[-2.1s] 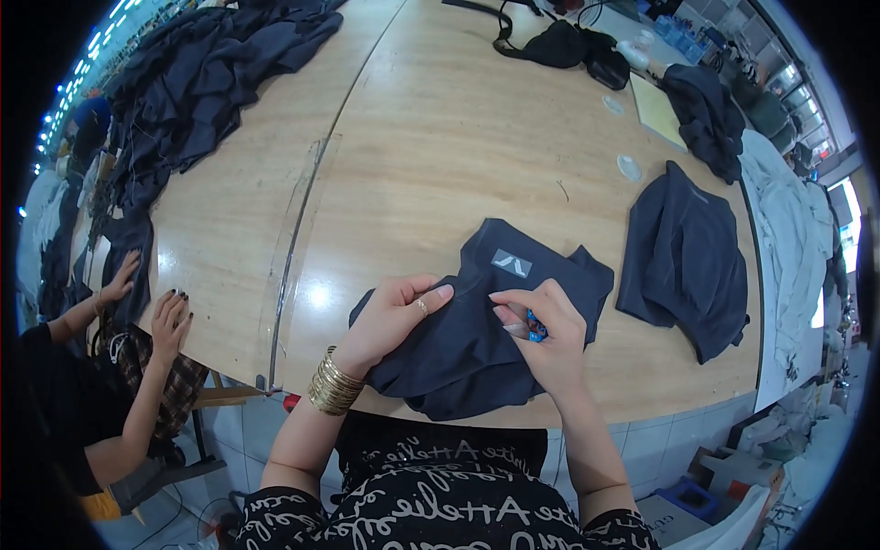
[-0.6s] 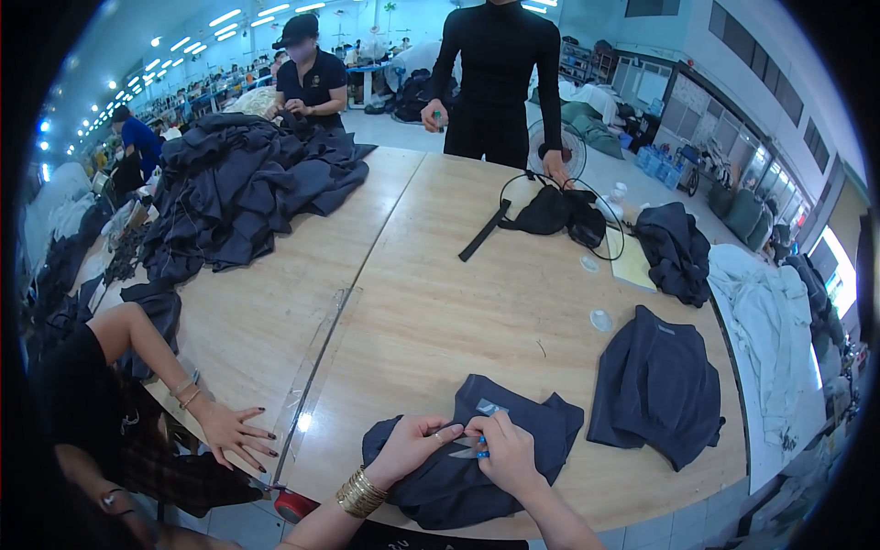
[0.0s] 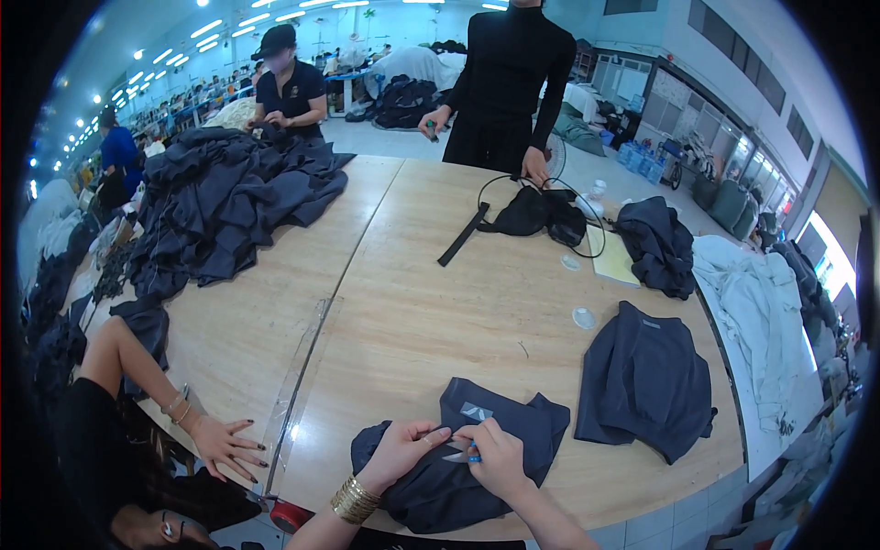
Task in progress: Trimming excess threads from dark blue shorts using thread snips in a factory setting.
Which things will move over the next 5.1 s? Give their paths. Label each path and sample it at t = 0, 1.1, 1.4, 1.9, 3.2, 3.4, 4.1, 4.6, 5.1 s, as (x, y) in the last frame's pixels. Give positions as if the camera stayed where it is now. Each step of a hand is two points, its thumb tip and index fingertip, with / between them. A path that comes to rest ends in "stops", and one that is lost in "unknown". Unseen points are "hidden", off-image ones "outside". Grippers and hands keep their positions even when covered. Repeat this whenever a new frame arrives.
dark blue shorts: (461, 465) (457, 468) (449, 458) stops
blue thread snips: (469, 455) (474, 459) (478, 446) (501, 458) (482, 449) (480, 449) (476, 454) (477, 454) (484, 452)
right hand: (473, 444)/(463, 434) (468, 443)/(461, 434) (465, 442)/(462, 436) (468, 461)/(484, 450) (459, 456)/(475, 441) (457, 457)/(472, 441) (458, 460)/(475, 444) (459, 460)/(477, 444) (464, 457)/(481, 442)

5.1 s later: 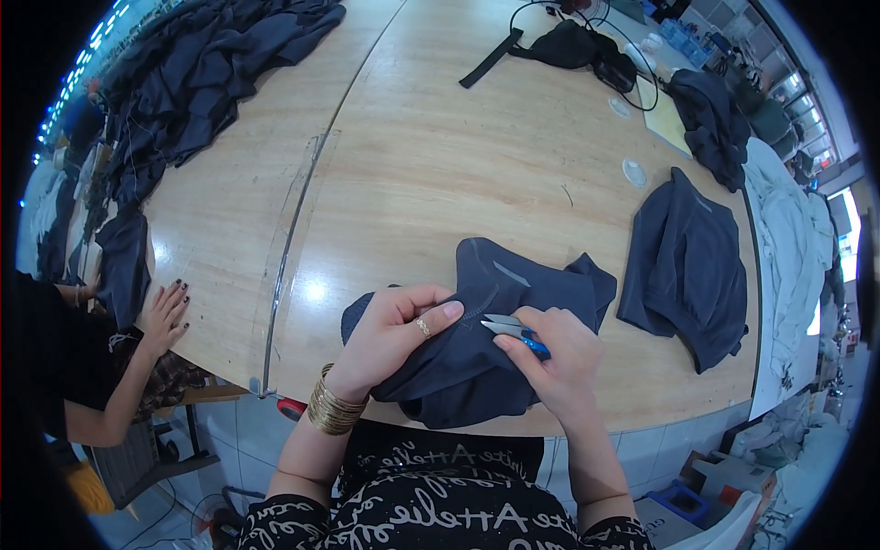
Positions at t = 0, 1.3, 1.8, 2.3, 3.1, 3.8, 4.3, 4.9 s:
right hand: (497, 339)/(520, 319) (490, 339)/(516, 321) (494, 339)/(517, 321) (494, 343)/(517, 326) (497, 342)/(518, 325) (493, 341)/(517, 323) (488, 349)/(514, 327) (484, 342)/(501, 319)

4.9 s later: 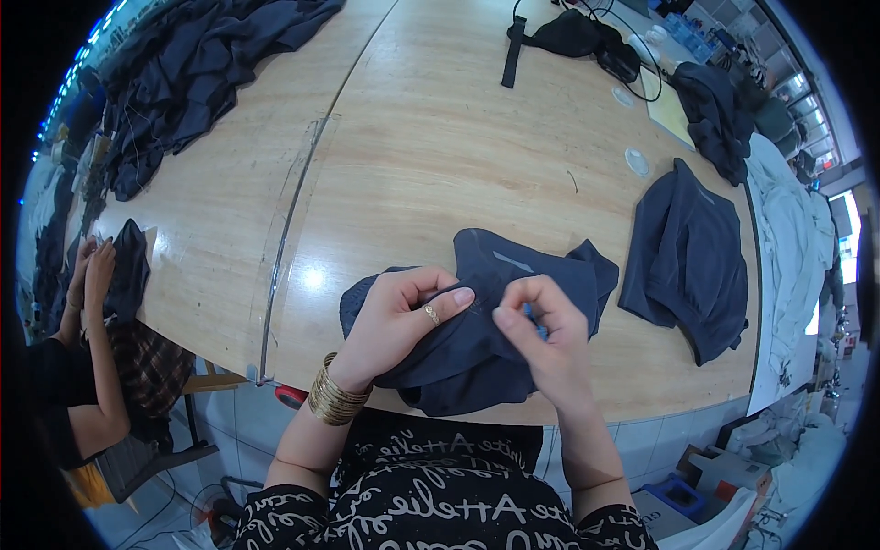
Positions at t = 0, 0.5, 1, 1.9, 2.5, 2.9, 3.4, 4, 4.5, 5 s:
blue thread snips: (536, 322) (523, 328) (517, 324) (520, 321) (518, 322) (524, 324) (515, 329) (516, 326) (515, 323) (542, 336)
left hand: (466, 296)/(462, 307) (465, 289)/(461, 305) (466, 289)/(465, 304) (461, 288)/(466, 306) (463, 291)/(461, 306) (461, 288)/(463, 302) (446, 267)/(463, 278) (463, 283)/(466, 291) (463, 283)/(463, 296) (457, 284)/(458, 297)
right hand: (486, 326)/(503, 304) (494, 335)/(517, 316) (493, 329)/(515, 311) (498, 324)/(518, 308) (492, 326)/(513, 310) (495, 327)/(518, 312) (483, 331)/(506, 316) (490, 324)/(516, 311) (488, 323)/(515, 309) (488, 321)/(522, 293)

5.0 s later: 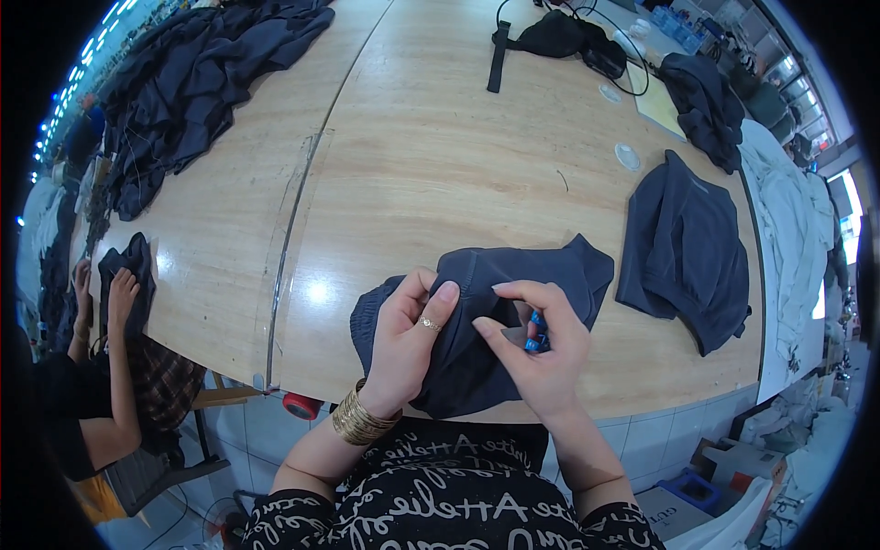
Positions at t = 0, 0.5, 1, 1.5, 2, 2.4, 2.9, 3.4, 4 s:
dark blue shorts: (467, 334) (466, 336) (467, 336) (469, 336) (476, 329) (482, 333) (483, 337) (497, 335) (499, 331)
blue thread snips: (532, 331) (500, 321) (500, 318) (523, 323) (554, 325) (600, 282) (587, 285) (654, 280) (705, 253)
left hand: (448, 285)/(450, 298) (443, 281)/(449, 287) (449, 282)/(459, 286) (450, 288)/(458, 293) (446, 299)/(462, 296) (451, 304)/(472, 297) (421, 294)/(435, 289) (397, 285)/(415, 281) (417, 298)/(424, 290)
right hand: (479, 319)/(510, 290) (470, 321)/(498, 307) (475, 315)/(502, 301) (477, 309)/(491, 284) (512, 298)/(516, 285) (555, 266)/(561, 261) (554, 318)/(584, 295) (616, 297)/(619, 278) (668, 251)/(674, 226)

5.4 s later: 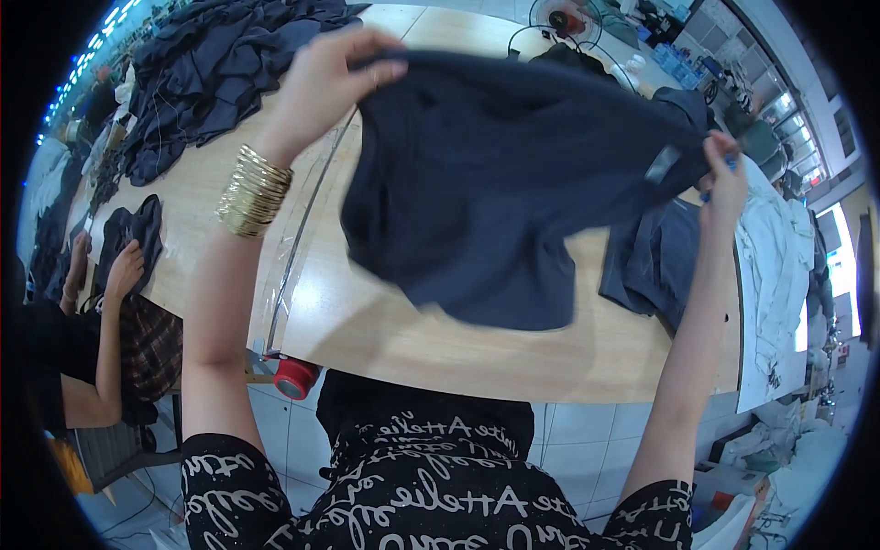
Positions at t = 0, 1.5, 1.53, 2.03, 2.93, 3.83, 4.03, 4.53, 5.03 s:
dark blue shorts: (488, 179) (448, 258) (449, 256) (458, 266) (473, 289) (477, 281) (476, 285) (483, 283) (474, 279)
blue thread snips: (719, 172) (578, 234) (576, 220) (491, 158) (532, 200) (482, 231) (484, 239) (483, 235) (465, 219)
left hand: (393, 82)/(395, 63) (376, 245)/(364, 231) (380, 243)/(369, 232) (381, 223)/(393, 217) (365, 247)/(358, 227) (432, 216)/(431, 214) (435, 223)/(434, 220) (432, 217)/(430, 216) (428, 205)/(426, 201)
right hand: (707, 144)/(711, 138) (563, 231)/(560, 220) (561, 213)/(558, 204) (481, 168)/(473, 168) (540, 200)/(535, 182) (484, 230)/(481, 219) (487, 237)/(484, 224) (486, 238)/(488, 224) (456, 222)/(470, 219)

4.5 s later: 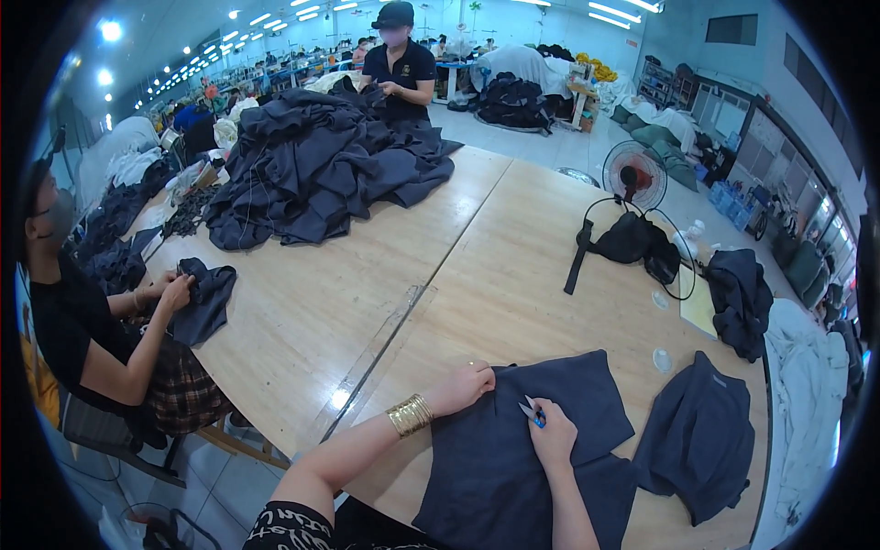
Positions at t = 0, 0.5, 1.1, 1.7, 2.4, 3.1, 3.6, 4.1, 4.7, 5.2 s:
dark blue shorts: (523, 454) (515, 450) (516, 452) (515, 454) (518, 454) (523, 451) (527, 456) (541, 454) stops
blue thread snips: (532, 411) (519, 396) (510, 390) (510, 390) (520, 388) (532, 465) (549, 468) (565, 479) (553, 482) (552, 481)
left hand: (489, 387)/(488, 385) (489, 376)/(488, 372) (491, 377)/(489, 374) (491, 375)/(489, 373) (483, 363)/(480, 364) (468, 455)/(485, 442) (491, 461)/(494, 449) (521, 471)/(522, 456) stops
right hand: (534, 414)/(539, 402) (511, 398)/(524, 397) (503, 394)/(521, 394) (503, 394)/(519, 393) (517, 391)/(533, 390) (523, 467)/(531, 459) (529, 463)/(538, 456) (539, 473)/(546, 466) (536, 483)/(555, 472) (539, 482)/(556, 472)

